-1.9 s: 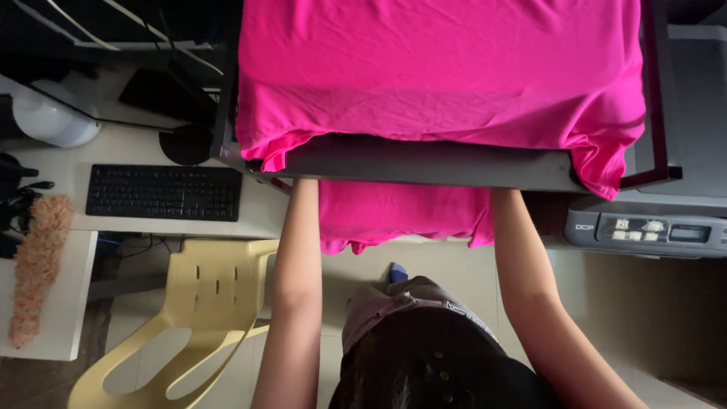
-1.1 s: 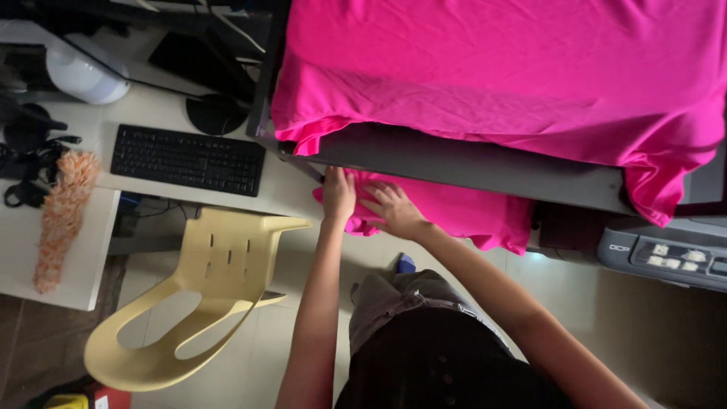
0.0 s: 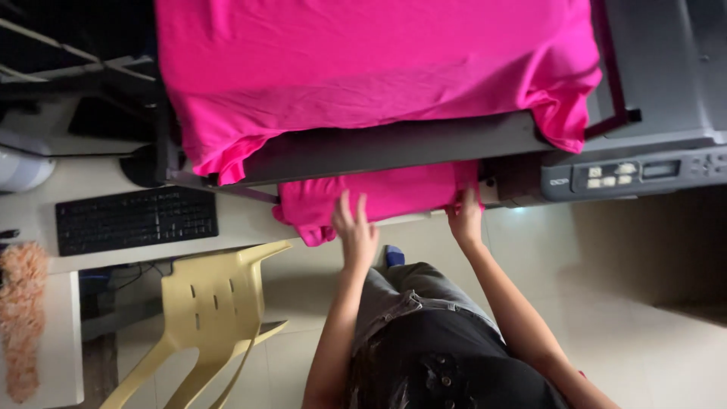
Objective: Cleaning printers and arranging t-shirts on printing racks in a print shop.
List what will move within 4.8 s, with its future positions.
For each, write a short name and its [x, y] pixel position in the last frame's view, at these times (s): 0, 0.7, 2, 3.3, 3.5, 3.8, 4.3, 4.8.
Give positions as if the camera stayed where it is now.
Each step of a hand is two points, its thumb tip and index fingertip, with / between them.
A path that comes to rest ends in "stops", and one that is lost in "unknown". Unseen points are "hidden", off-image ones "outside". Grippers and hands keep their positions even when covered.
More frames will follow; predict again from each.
pink t-shirt: [381, 195] [371, 207] [379, 206] [333, 152] stops
left hand: [369, 221]/[356, 194] [457, 187]/[461, 171] [462, 221]/[473, 208] outside outside outside outside outside
right hand: [443, 208]/[463, 182] [462, 172]/[461, 164] [475, 191]/[484, 178] outside outside outside outside outside

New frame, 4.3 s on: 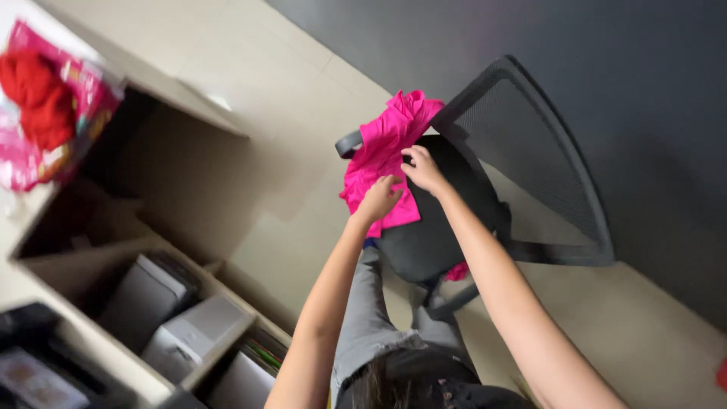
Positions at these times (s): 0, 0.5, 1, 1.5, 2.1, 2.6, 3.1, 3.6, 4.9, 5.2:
pink t-shirt: [383, 153] [384, 158] [373, 135] [396, 123] [343, 174] [265, 234] [215, 313] [120, 385] outside outside
left hand: [401, 195]/[398, 183] [392, 175]/[390, 167] [384, 153]/[387, 144] [393, 136]/[380, 124] [265, 176]/[269, 168] [228, 270]/[219, 250] [142, 383]/[128, 376] outside outside outside
right hand: [400, 170]/[401, 156] [392, 150]/[389, 142] [399, 152]/[392, 133] [407, 127]/[410, 111] [352, 175]/[347, 149] [239, 255]/[241, 244] [181, 303]/[167, 297] outside outside outside

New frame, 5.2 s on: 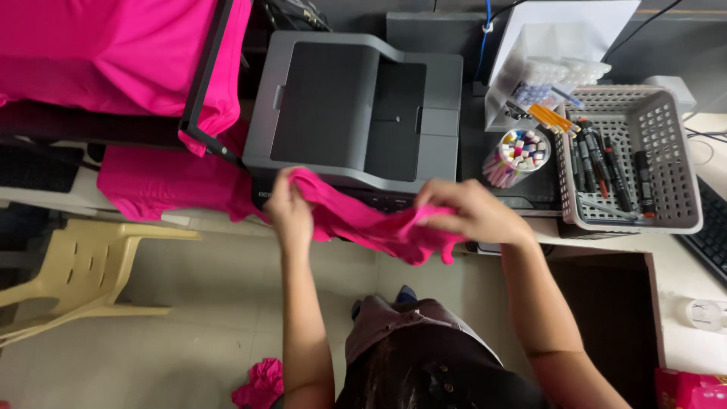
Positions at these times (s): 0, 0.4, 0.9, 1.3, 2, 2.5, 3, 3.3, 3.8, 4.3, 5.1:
pink t-shirt: [369, 222] [366, 218] [357, 191] [379, 188] [356, 117] [358, 124] [355, 130] [349, 130] [363, 144] [336, 106] [347, 114]
left hand: [301, 177]/[301, 168] [330, 180]/[337, 198] [273, 155]/[286, 152] [353, 144]/[338, 98] [280, 28]/[272, 13] [302, 31]/[298, 19] [276, 61]/[271, 52] [290, 47]/[275, 29] [296, 45]/[289, 57] [296, 137]/[270, 117] [404, 195]/[409, 178]
right hand: [425, 213]/[424, 201] [394, 238]/[373, 211] [423, 153]/[426, 149] [370, 136]/[379, 126] [405, 44]/[416, 45] [433, 27]/[432, 15] [305, 63]/[293, 39] [309, 69]/[304, 41] [315, 99]/[315, 63] [310, 187]/[295, 151] [430, 188]/[426, 172]

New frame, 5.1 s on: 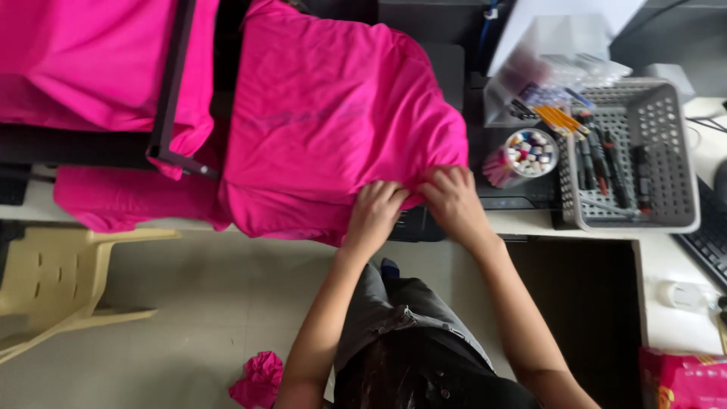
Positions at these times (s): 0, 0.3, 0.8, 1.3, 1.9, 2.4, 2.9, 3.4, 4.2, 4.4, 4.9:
pink t-shirt: [335, 127] [346, 128] [345, 129] [343, 153] [352, 150] [349, 162] [350, 160] [352, 162] [335, 144] [341, 139] [340, 131]
left hand: [402, 210]/[408, 192] [365, 211]/[370, 204] [384, 201]/[392, 191] [413, 92]/[416, 87] [414, 54]/[413, 37] [441, 80]/[436, 70] [424, 51]/[420, 37] [449, 93]/[450, 90] [444, 92]/[447, 79] [453, 118]/[451, 108] [378, 184]/[373, 158]
right hand: [430, 201]/[426, 184] [449, 206]/[444, 194] [459, 218]/[453, 194] [421, 120]/[429, 106] [453, 94]/[459, 57] [449, 144]/[456, 145] [444, 155]/[459, 152] [455, 174]/[461, 176] [453, 210]/[460, 201] [454, 211]/[463, 198] [399, 251]/[396, 236]

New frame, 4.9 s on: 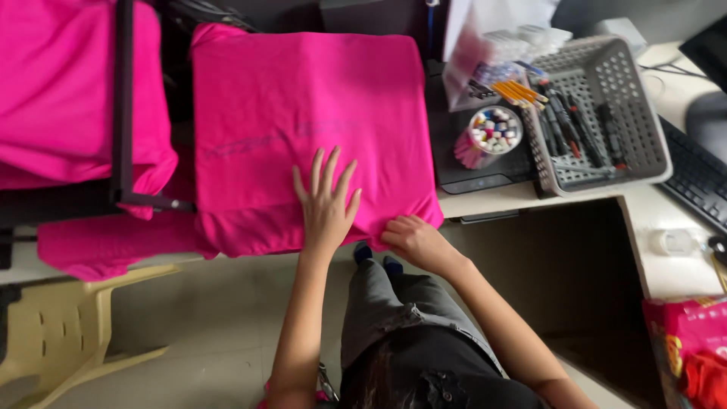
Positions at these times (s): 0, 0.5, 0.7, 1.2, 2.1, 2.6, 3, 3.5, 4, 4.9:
pink t-shirt: [312, 142] [283, 151] [288, 150] [310, 142] [302, 153] [320, 160] [330, 155] [306, 169] [291, 171] [278, 158]
left hand: [359, 188]/[350, 163] [232, 210]/[183, 207] [216, 219]/[181, 211] [210, 223]/[216, 222] [195, 231]/[199, 241] [219, 89]/[196, 79] [225, 73]/[203, 58] [231, 64]/[218, 61] [253, 66]/[242, 67] [286, 269]/[276, 253]
right hand: [391, 250]/[386, 236] [289, 222]/[286, 207] [223, 189]/[209, 174] [209, 171]/[208, 165] [213, 134]/[206, 124] [224, 58]/[229, 54] [226, 56]/[239, 55] [310, 68]/[309, 61] [347, 65]/[359, 67] [358, 254]/[356, 244]

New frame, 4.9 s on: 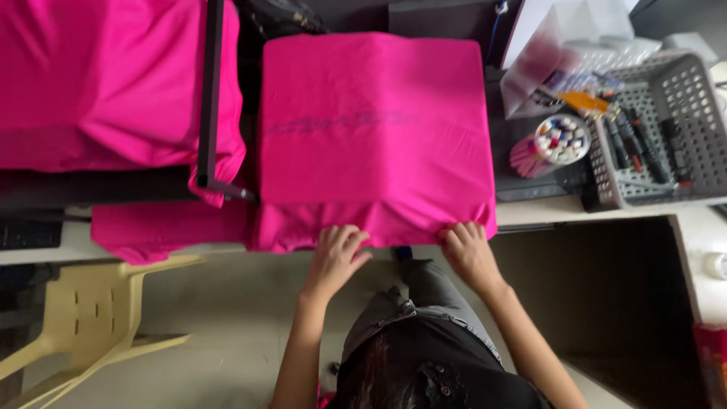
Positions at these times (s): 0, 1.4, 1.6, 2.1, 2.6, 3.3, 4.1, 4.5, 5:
pink t-shirt: [375, 142] [365, 141] [360, 145] [362, 140] [365, 138] [363, 141] [365, 134] [362, 136] [370, 148]
left hand: [372, 255]/[366, 238] [319, 240]/[320, 234] [308, 242]/[306, 237] [317, 232]/[307, 227] [300, 231]/[303, 226] [265, 206]/[246, 202] [315, 180]/[293, 159] [348, 92]/[336, 68] [360, 78]/[344, 47]
right hand: [443, 247]/[444, 236] [380, 242]/[367, 229] [397, 232]/[390, 220] [421, 219]/[425, 213] [431, 231]/[423, 225] [341, 242]/[331, 222] [329, 188]/[324, 149] [350, 110]/[351, 73] [366, 95]/[371, 60]

